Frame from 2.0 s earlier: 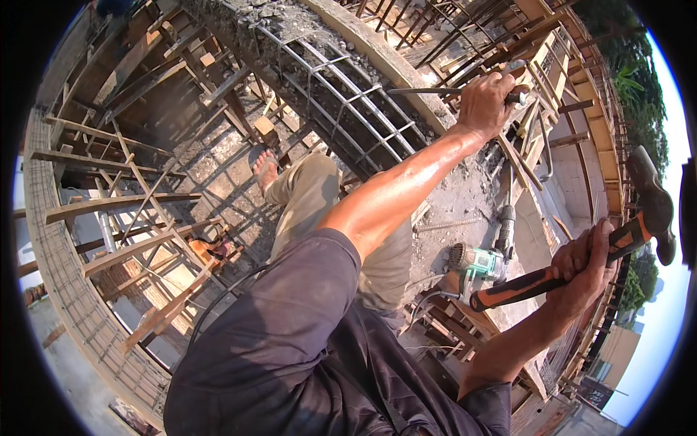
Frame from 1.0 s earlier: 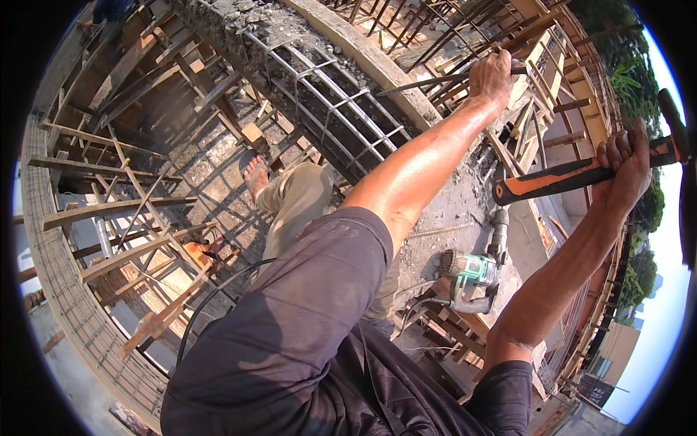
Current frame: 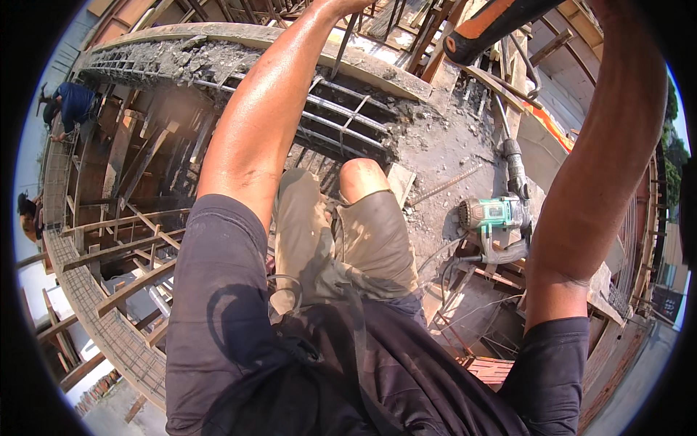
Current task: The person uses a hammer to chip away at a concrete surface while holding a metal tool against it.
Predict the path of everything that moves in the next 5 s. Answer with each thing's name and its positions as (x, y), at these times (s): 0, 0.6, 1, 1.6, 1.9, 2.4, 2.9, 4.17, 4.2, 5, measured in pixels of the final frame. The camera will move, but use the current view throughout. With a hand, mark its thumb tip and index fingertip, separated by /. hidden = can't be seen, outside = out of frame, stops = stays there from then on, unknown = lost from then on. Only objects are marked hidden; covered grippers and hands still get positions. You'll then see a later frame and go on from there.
hammer with black and orange handle: (512, 11) outside (534, 63) (487, 257) (481, 280) (480, 279) (560, 253) (613, 169) (609, 154) (491, 222)
steel rod chisel: (347, 31) (301, 36) (307, 34) (357, 70) (392, 166) (396, 82) (390, 72) (386, 60) (386, 60) (404, 57)
left hand: outside outside outside (421, 65)/(408, 77) (451, 220)/(434, 214) (476, 62)/(455, 76) (456, 60)/(448, 54) (445, 46)/(438, 35) (445, 46)/(438, 35) (461, 43)/(460, 46)

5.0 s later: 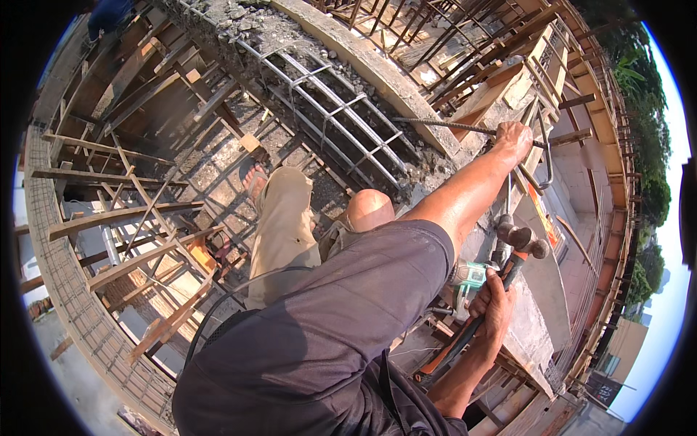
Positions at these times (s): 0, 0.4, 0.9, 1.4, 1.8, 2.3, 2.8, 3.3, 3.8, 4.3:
hammer with black and orange handle: (490, 298) (477, 311) (464, 305) (463, 309) (563, 319) (592, 326) (592, 297) (490, 267) (469, 300) (456, 320)
steel rod chisel: (470, 128) (472, 129) (440, 136) (460, 129) (445, 131) (442, 123) (444, 118) (451, 118) (454, 138) (485, 120)
left hand: (522, 141)/(520, 142) (522, 146)/(520, 146) (487, 150)/(484, 148) (511, 136)/(495, 140) (495, 135)/(482, 135) (484, 127)/(476, 123) (487, 122)/(481, 118) (507, 116)/(494, 123) (501, 150)/(490, 150) (556, 127)/(532, 135)
right hand: (491, 270)/(495, 288) (479, 284)/(480, 301) (462, 282)/(465, 296) (459, 287)/(460, 302) (572, 286)/(555, 309) (630, 278)/(607, 307) (616, 237)/(598, 275) (485, 239)/(490, 257) (466, 272)/(471, 288) (455, 294)/(458, 309)

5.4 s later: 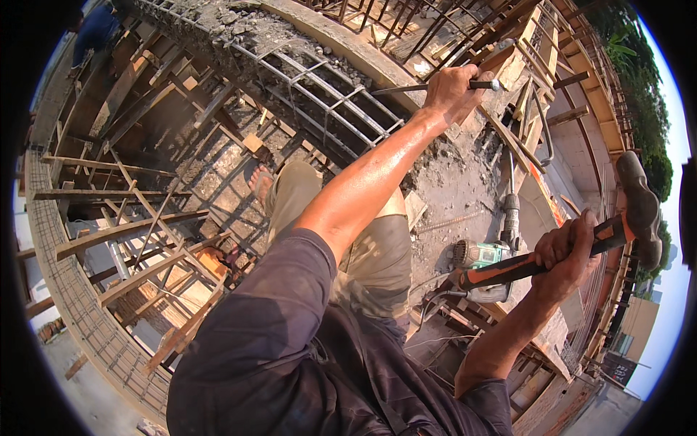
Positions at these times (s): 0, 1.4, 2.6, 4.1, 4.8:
hammer with black and orange handle: (572, 249) (436, 306) (417, 290) (400, 300) (400, 302)
steel rod chisel: (436, 86) (443, 46) (419, 165) (332, 86) (333, 86)
left hand: (491, 75)/(472, 84) (453, 54)/(438, 67) (446, 166)/(432, 168) (338, 61)/(336, 80) (336, 63)/(336, 79)
right hand: (585, 209)/(569, 243) (430, 282)/(436, 291) (407, 291)/(412, 295) (401, 285)/(408, 283) (399, 287)/(406, 287)

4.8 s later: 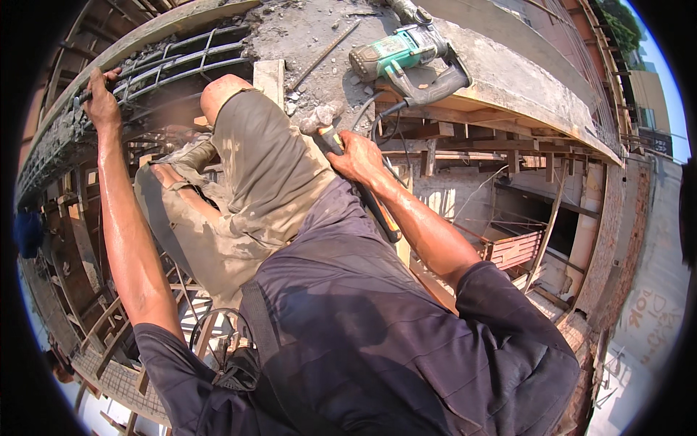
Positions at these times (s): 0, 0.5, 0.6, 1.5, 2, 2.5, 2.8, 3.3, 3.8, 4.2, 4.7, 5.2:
hammer with black and orange handle: (351, 169) (357, 162) (355, 160) (361, 136) (358, 141) (360, 142) (358, 144) (356, 143) (378, 145) (353, 124) (277, 71) (236, 50)
steel rod chisel: (112, 78) (125, 71) (125, 71) (121, 74) (82, 126) (138, 52) (162, 41) (199, 61) (189, 51) (175, 55) (167, 54) (167, 46)
left hand: (96, 70)/(111, 73) (100, 64)/(118, 68) (104, 60)/(121, 68) (111, 51)/(134, 58) unknown
right hand: (333, 154)/(345, 149) (337, 152)/(347, 141) (340, 151)/(350, 141) (348, 141)/(362, 140) (340, 146)/(356, 143) (342, 147)/(359, 146) (341, 151)/(359, 147) (338, 149)/(354, 143) (351, 128)/(366, 131) (337, 124)/(352, 133) (246, 73)/(270, 86) (220, 56)/(246, 69)

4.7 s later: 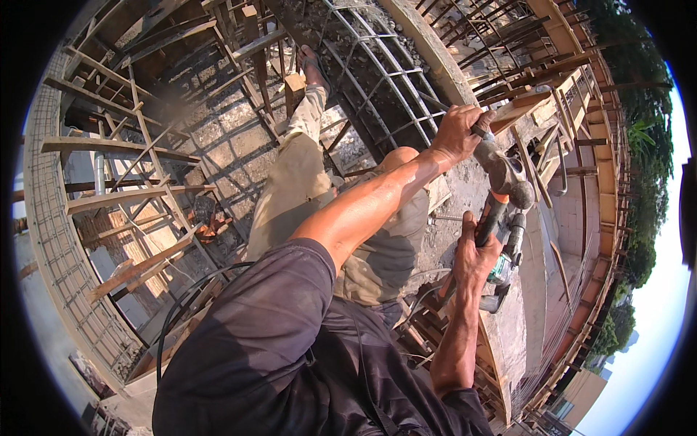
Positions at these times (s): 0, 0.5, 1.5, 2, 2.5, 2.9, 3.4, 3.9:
hammer with black and orange handle: (479, 240) (495, 216) (623, 250) (648, 268) (606, 252) (493, 211) (516, 197) (641, 251)
steel rod chisel: (451, 112) (456, 108) (461, 98) (453, 93) (459, 98) (454, 97) (460, 98) (459, 97)
left hand: (495, 118)/(478, 124) (500, 111)/(484, 121) (502, 100)/(493, 107) (486, 94)/(476, 100) (482, 105)/(482, 97) (481, 99)/(474, 93) (486, 104)/(483, 99) (485, 104)/(486, 100)
right hand: (469, 215)/(465, 235) (485, 201)/(482, 227) (640, 218)/(616, 246) unknown

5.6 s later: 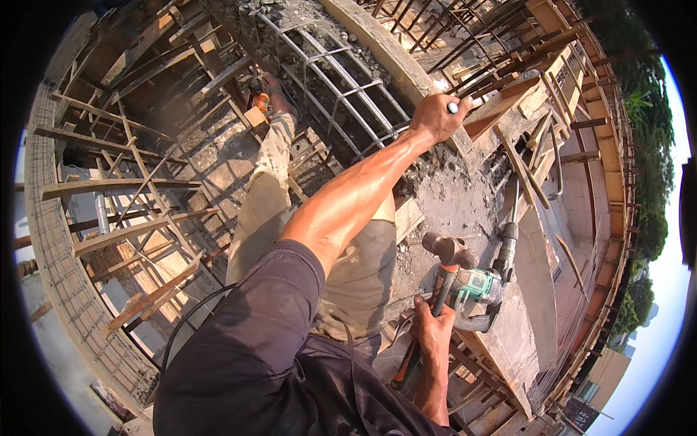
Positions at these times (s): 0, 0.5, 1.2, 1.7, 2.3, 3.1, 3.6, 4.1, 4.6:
hammer with black and orange handle: (435, 311) (434, 314) (523, 222) (524, 213) (512, 222) (503, 272) (471, 301) (424, 308) (399, 305)
steel rod chisel: (444, 111) (503, 122) (463, 104) (461, 102) (457, 96) (443, 130) (466, 21) (431, 38) (392, 61)
left hand: (471, 101)/(457, 112) (609, 138)/(579, 148) (531, 124)/(523, 116) (527, 124)/(525, 114) (517, 112)/(512, 106) (491, 153)/(484, 154) (480, 27)/(477, 33) (519, 51)/(510, 55) (413, 14)/(391, 31)
right hand: (420, 301)/(418, 316) (420, 304)/(420, 322) (511, 192)/(515, 224) (521, 181)/(524, 209) (503, 195)/(512, 218) (496, 254)/(500, 274) (466, 281)/(469, 296) (418, 291)/(422, 304) (398, 290)/(396, 301)

